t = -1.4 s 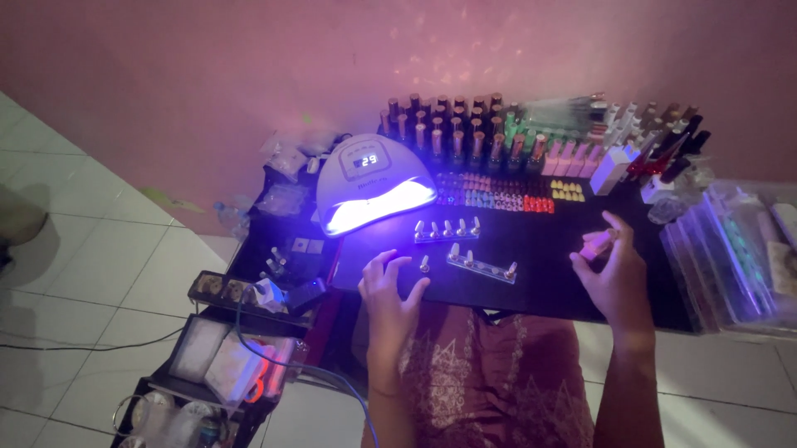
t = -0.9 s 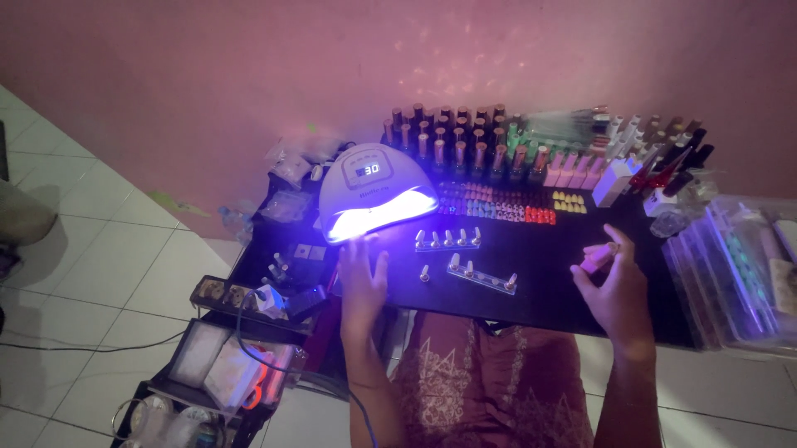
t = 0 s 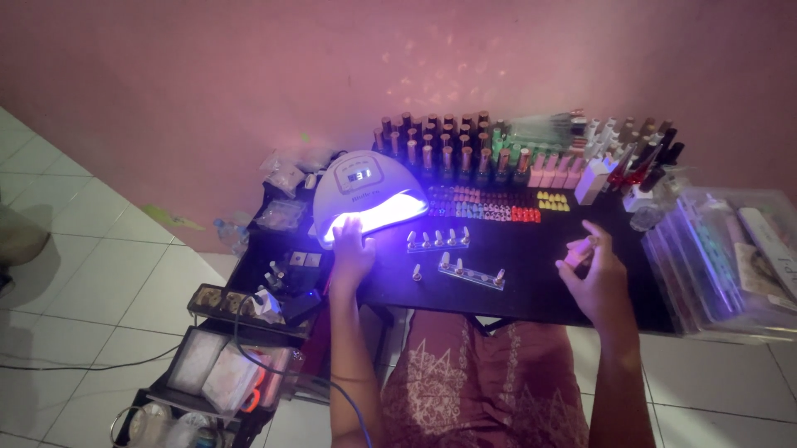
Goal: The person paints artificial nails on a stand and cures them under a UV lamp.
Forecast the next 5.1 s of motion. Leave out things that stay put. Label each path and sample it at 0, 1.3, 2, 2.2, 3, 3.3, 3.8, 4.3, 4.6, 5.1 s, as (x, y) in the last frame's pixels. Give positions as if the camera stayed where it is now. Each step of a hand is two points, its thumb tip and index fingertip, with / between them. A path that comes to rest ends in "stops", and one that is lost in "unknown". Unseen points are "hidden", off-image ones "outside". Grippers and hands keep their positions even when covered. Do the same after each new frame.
left hand: (370, 242)/(361, 219) (488, 309)/(481, 277) (439, 300)/(428, 276) (429, 291)/(417, 266) (384, 222)/(373, 220) (390, 237)/(375, 226) (517, 301)/(515, 277) (522, 300)/(513, 270) (512, 294)/(515, 288) (496, 288)/(502, 286)
right hand: (559, 265)/(585, 224) (563, 264)/(583, 220) (562, 265)/(584, 223) (560, 264)/(584, 222) (558, 263)/(579, 222) (558, 264)/(583, 223) (552, 255)/(585, 222) (574, 244)/(581, 234) (579, 241)/(586, 233) (589, 241)/(590, 229)

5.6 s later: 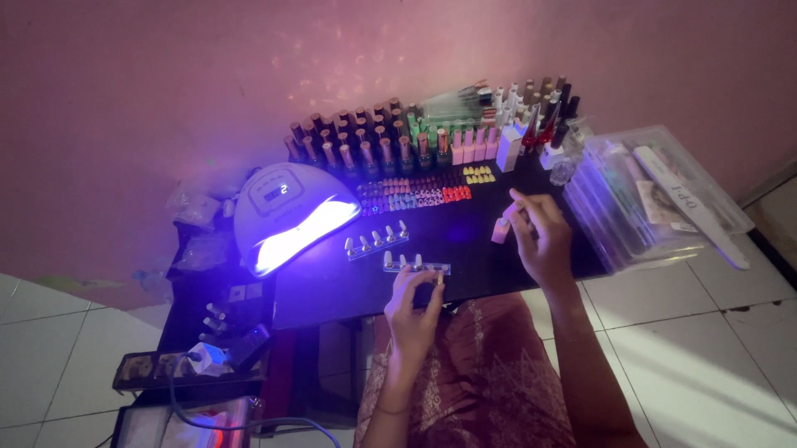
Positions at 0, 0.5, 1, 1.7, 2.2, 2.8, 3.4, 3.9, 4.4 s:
pink polish cap with brush: (514, 209) (518, 207) (525, 208) (525, 211) (521, 211) (523, 227) (478, 277) stops
left hand: (444, 284)/(436, 276) (441, 284)/(438, 280) (439, 284)/(438, 282) (439, 284)/(438, 282) (440, 285)/(439, 283) (450, 287)/(448, 285) stops
right hand: (510, 212)/(511, 192) (520, 210)/(515, 189) (530, 208)/(525, 190) (518, 209)/(533, 211) (515, 211)/(529, 212) (523, 221)/(527, 230) (471, 281)/(480, 272) (465, 279)/(473, 274) (473, 276)/(479, 269)

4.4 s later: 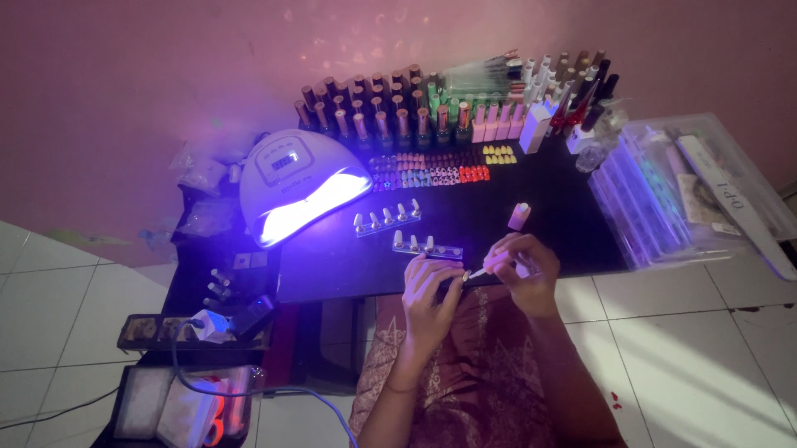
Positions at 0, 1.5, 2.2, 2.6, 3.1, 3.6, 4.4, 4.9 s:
right hand: (491, 266)/(498, 258) (498, 277)/(499, 260) (511, 268)/(512, 250) (511, 269)/(513, 252) (514, 273)/(516, 256) (498, 276)/(497, 263) (502, 273)/(502, 257) (509, 274)/(507, 258)

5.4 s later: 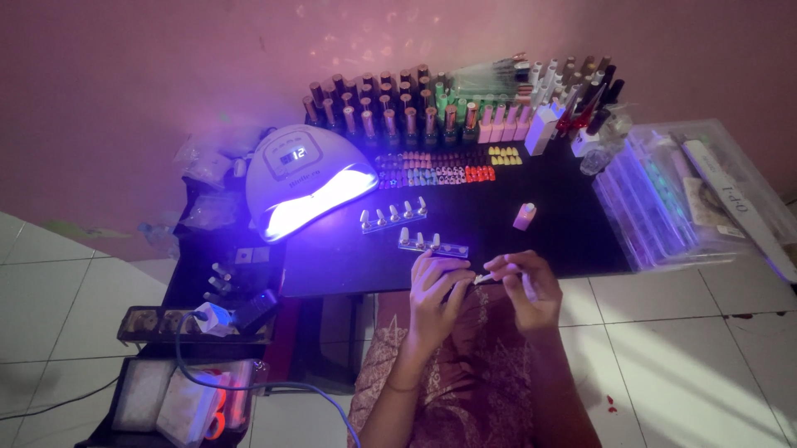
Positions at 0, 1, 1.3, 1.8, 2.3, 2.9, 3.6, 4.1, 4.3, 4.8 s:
right hand: (504, 277)/(504, 261) (505, 278)/(505, 263) (499, 281)/(497, 267) (505, 279)/(504, 263) (506, 273)/(508, 257) (521, 272)/(525, 251) (518, 273)/(521, 255) (518, 277)/(522, 257) (506, 276)/(511, 260) (513, 279)/(522, 261)

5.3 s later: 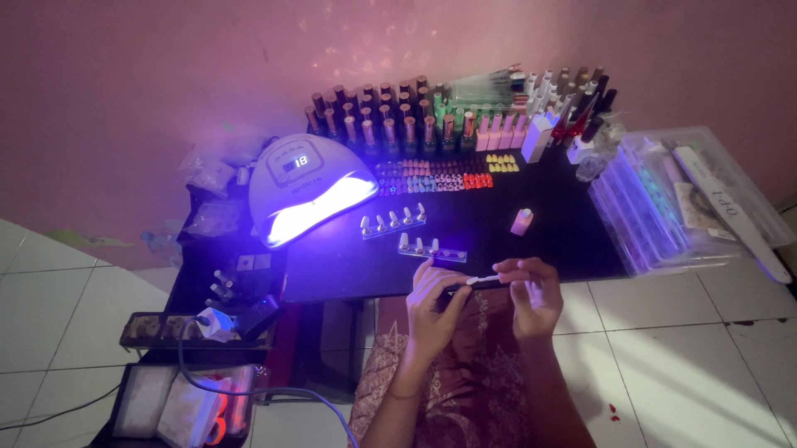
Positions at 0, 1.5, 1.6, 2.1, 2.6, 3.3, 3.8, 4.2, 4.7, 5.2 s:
right hand: (516, 282)/(519, 266) (512, 283)/(519, 264) (502, 282)/(508, 267) (508, 278)/(513, 262) (521, 268)/(534, 272) (515, 266)/(533, 271) (507, 270)/(527, 271) (514, 265)/(534, 269) (510, 275)/(531, 276) (512, 275)/(528, 278)

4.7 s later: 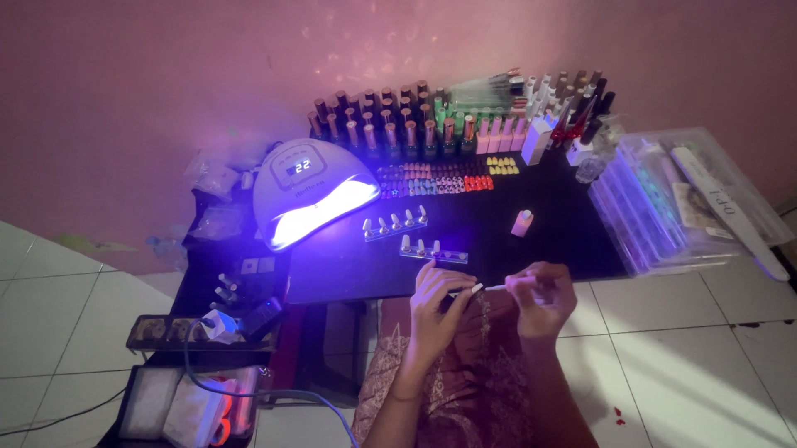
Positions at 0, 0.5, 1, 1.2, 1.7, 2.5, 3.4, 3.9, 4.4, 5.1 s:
pink polish cap with brush: (511, 286) (509, 284) (518, 276) (510, 283) (507, 276) (507, 278) (531, 280) (535, 288) (553, 250) (537, 205)
artificial nail on metal peg: (476, 287) (474, 285) (474, 287) (478, 290) (480, 290) (481, 291) (484, 315) (484, 332) (436, 291) (416, 274)
left hand: (473, 288)/(473, 287) (473, 288)/(472, 286) (472, 287)/(472, 286) (475, 288)/(476, 288) (476, 289)/(478, 291) (477, 289)/(478, 291) (469, 305)/(478, 309) (471, 329)/(479, 332) (434, 290)/(433, 287) (420, 277)/(417, 278)
right hand: (508, 275)/(530, 275) (511, 274)/(526, 277) (519, 265)/(537, 267) (509, 270)/(528, 270) (495, 269)/(519, 264) (495, 273)/(520, 267) (528, 274)/(552, 269) (535, 281)/(560, 274) (555, 242)/(581, 245) (527, 199)/(546, 191)

